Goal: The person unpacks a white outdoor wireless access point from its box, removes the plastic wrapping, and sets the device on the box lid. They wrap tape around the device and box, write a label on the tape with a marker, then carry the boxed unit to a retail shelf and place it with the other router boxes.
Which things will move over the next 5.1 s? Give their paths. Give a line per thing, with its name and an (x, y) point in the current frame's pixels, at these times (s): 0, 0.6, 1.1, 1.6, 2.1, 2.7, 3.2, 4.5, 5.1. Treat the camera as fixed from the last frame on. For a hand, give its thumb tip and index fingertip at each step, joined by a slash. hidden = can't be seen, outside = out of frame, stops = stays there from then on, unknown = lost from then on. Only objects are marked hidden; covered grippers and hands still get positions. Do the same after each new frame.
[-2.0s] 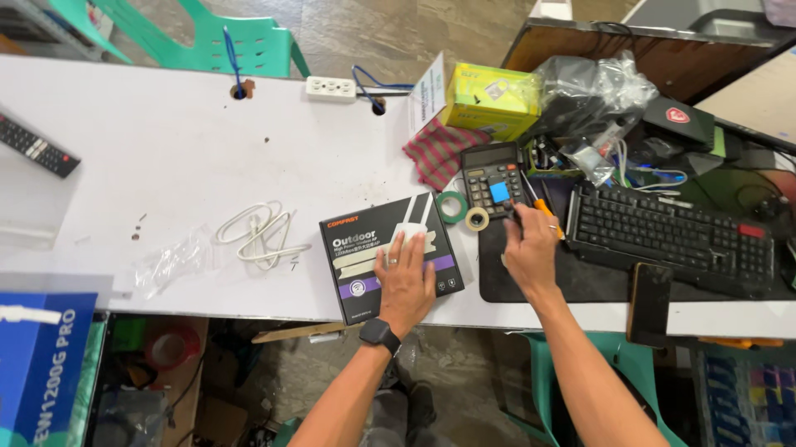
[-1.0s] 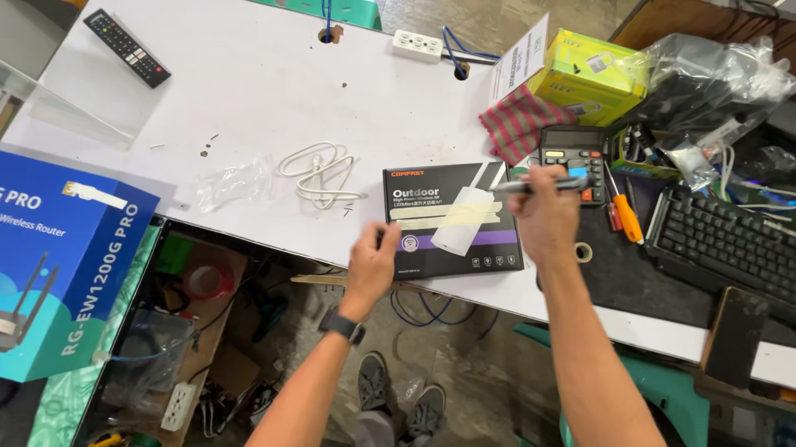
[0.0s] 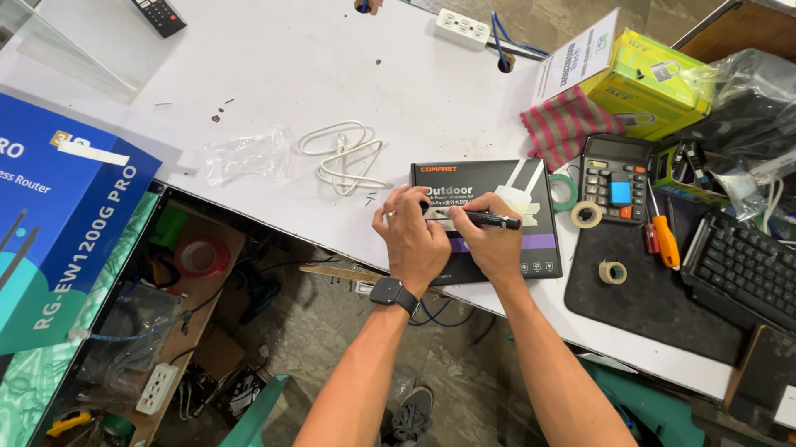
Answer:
black marker pen: (480, 219) (477, 220) (489, 221) (488, 220) (492, 222) (500, 224) (511, 225) (523, 226) (529, 226)
right hand: (454, 206)/(465, 212) (449, 212)/(460, 215) (462, 212)/(475, 214) (462, 211)/(475, 214) (466, 208)/(481, 214) (474, 207)/(486, 217) (491, 205)/(499, 221) (499, 207)/(508, 221) (510, 207)/(516, 222)

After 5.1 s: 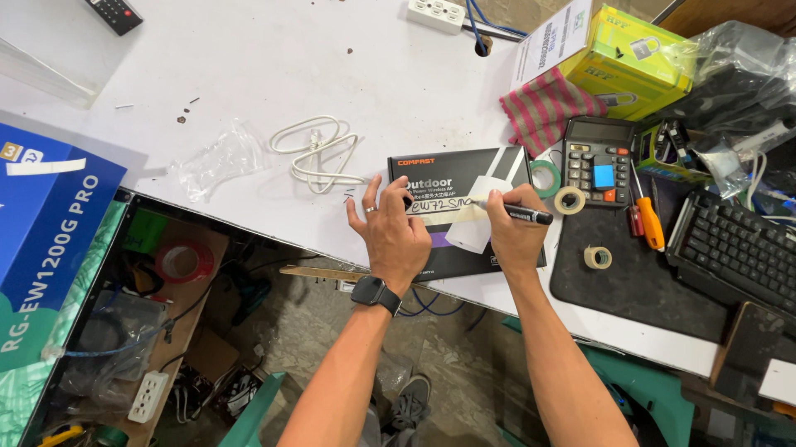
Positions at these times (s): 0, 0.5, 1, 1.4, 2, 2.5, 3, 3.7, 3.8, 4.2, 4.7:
black marker pen: (514, 211) (522, 210) (524, 211) (530, 215) (533, 219) (621, 288) (656, 312) (648, 289) stops
black marker cap: (407, 202) (408, 203) (408, 203) (408, 205) (409, 212) (418, 213) (562, 296) (576, 273) stops
left hand: (407, 220)/(409, 198) (407, 220)/(409, 200) (408, 222)/(410, 201) (408, 223)/(410, 202) (415, 222)/(414, 205) (435, 221)/(425, 205) (568, 298)/(572, 292) (581, 276)/(584, 267) stops
right hand: (494, 193)/(501, 208) (503, 190)/(507, 205) (508, 191)/(510, 208) (516, 191)/(519, 208) (531, 201)/(535, 189) (601, 264)/(624, 262) (641, 300)/(660, 293) (631, 285)/(660, 267) stops

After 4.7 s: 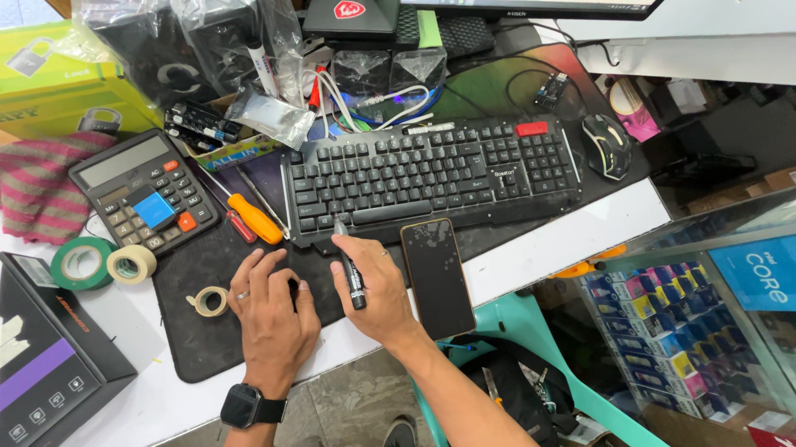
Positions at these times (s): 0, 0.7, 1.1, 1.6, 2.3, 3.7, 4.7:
black marker pen: (350, 263) (353, 263) (338, 277) outside outside outside outside
black marker cap: (292, 286) (289, 292) (197, 355) outside outside outside outside
left hand: (303, 288)/(297, 279) (303, 292)/(299, 281) (258, 333)/(249, 324) (20, 417)/outside (47, 380)/(5, 365) (48, 383)/(7, 372) (52, 381)/(13, 372)
right hand: (337, 267)/(337, 238) (342, 257)/(343, 234) (342, 248)/(346, 236) (109, 346)/(114, 326) (77, 358)/(73, 350) (97, 334)/(104, 333) (102, 330)/(109, 334)

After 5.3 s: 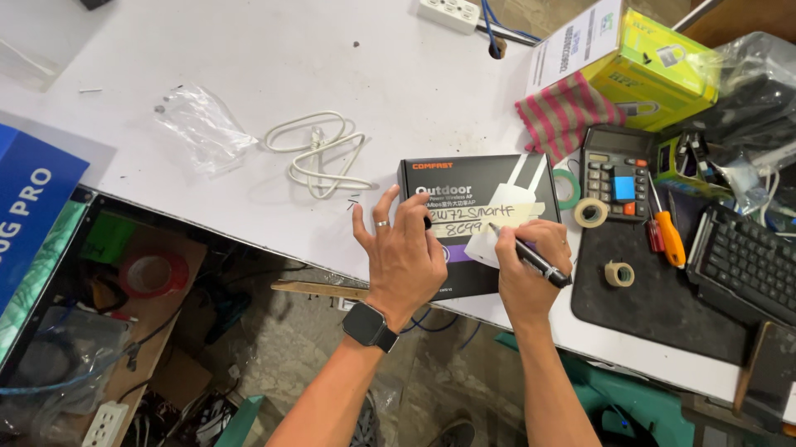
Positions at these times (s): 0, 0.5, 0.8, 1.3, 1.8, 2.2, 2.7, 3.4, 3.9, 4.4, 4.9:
black Comfast access point box: (481, 223) (481, 223) (481, 223) (481, 223) (481, 223) (477, 217) (482, 241) outside hidden hidden hidden
black marker pen: (531, 256) (550, 257) (512, 260) (584, 313) (619, 276) (614, 255) (614, 255) (614, 255) hidden hidden hidden
black marker cap: (427, 222) (433, 227) (474, 258) (546, 311) (608, 303) (614, 289) (614, 289) hidden hidden hidden hidden
left hand: (427, 238)/(427, 216) (429, 238)/(433, 220) (441, 244)/(450, 229) (556, 309)/(529, 266) (517, 270)/(482, 213) (422, 235)/(377, 196) (437, 311)/(406, 222) outside unknown
right hand: (503, 230)/(513, 238) (523, 228)/(528, 238) (478, 237)/(485, 244) (546, 282)/(536, 301) (598, 255)/(611, 288) (507, 232)/(532, 200) (479, 287)/(503, 212) outside outside unknown

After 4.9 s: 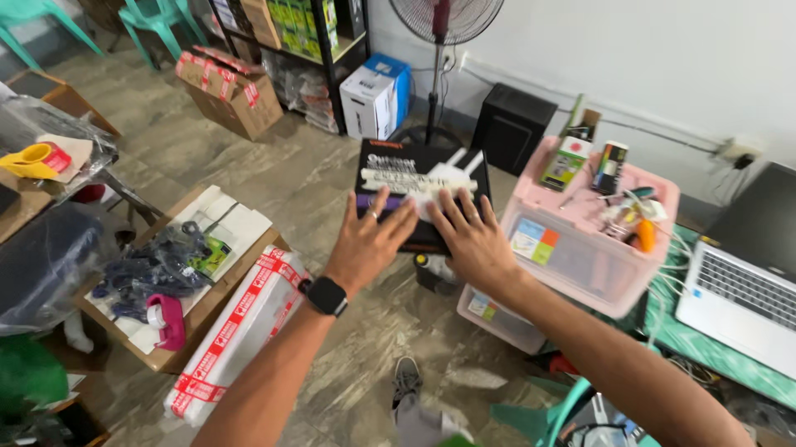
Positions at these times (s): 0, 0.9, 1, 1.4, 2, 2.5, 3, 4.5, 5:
black Comfast access point box: (423, 192) (449, 44) (470, 28) (563, 9) (707, 4) outside outside outside hidden
left hand: (398, 241)/(416, 215) (424, 87)/(442, 72) (444, 71)/(465, 57) (529, 54)/(557, 43) (659, 55)/(691, 49) (754, 99)/outside outside outside unknown
right hand: (451, 259)/(432, 203) (459, 119)/(454, 77) (476, 106)/(476, 63) (553, 98)/(566, 55) (674, 100)/(700, 61) (791, 119)/outside outside outside unknown

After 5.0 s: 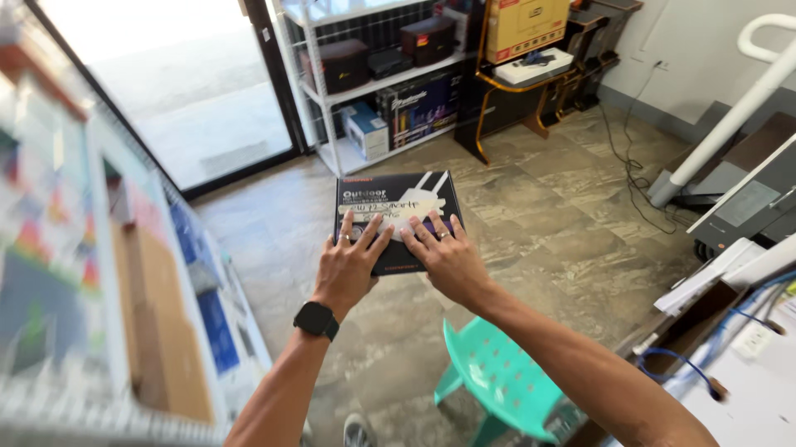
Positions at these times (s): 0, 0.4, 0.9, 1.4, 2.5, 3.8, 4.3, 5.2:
black Comfast access point box: (398, 223) (420, 155) (481, 112) (533, 65) (631, 2) outside outside outside
left hand: (373, 279)/(391, 228) (390, 193)/(414, 153) (450, 144)/(475, 110) (503, 94)/(528, 62) (608, 25)/outside outside outside outside
right hand: (429, 261)/(405, 231) (438, 185)/(426, 160) (490, 141)/(483, 116) (540, 94)/(536, 69) (635, 30)/(633, 7) outside outside outside

